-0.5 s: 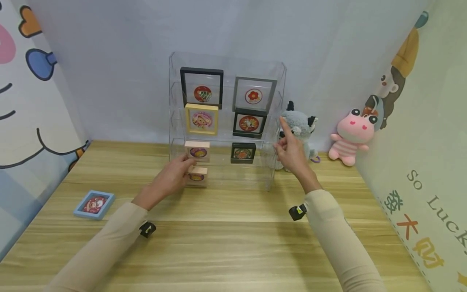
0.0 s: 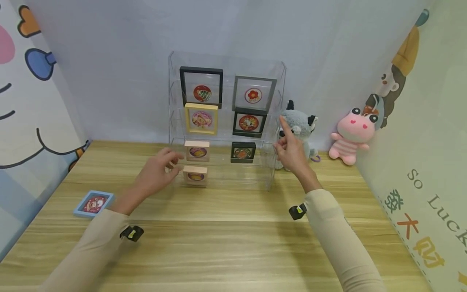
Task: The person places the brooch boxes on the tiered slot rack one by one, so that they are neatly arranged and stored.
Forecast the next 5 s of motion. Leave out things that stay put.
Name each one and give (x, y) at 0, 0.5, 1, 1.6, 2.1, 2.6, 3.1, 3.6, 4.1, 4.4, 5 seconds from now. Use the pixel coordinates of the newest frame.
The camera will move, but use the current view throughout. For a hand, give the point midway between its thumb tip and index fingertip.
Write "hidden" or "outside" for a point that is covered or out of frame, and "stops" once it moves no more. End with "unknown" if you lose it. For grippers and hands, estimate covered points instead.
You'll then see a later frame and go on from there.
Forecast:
light blue brooch box with red brooch: (94, 204) (94, 204) (94, 204) (98, 203) (97, 203) (99, 202) (109, 199) (117, 193) (123, 190) (129, 189) (158, 186)
left hand: (182, 162) (148, 167) (122, 179) (112, 191) (107, 195) (105, 197) (118, 195) (123, 191) (126, 188) (131, 186) (156, 182)

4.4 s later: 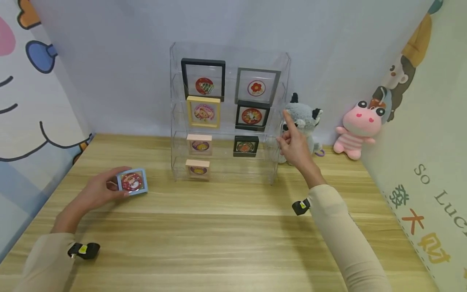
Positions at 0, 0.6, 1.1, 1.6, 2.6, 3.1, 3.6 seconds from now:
light blue brooch box with red brooch: (132, 182) (160, 179) (196, 177) (226, 169) (247, 168) stops
left hand: (134, 179) (159, 176) (193, 175) (222, 166) (243, 165) (238, 163) (239, 164)

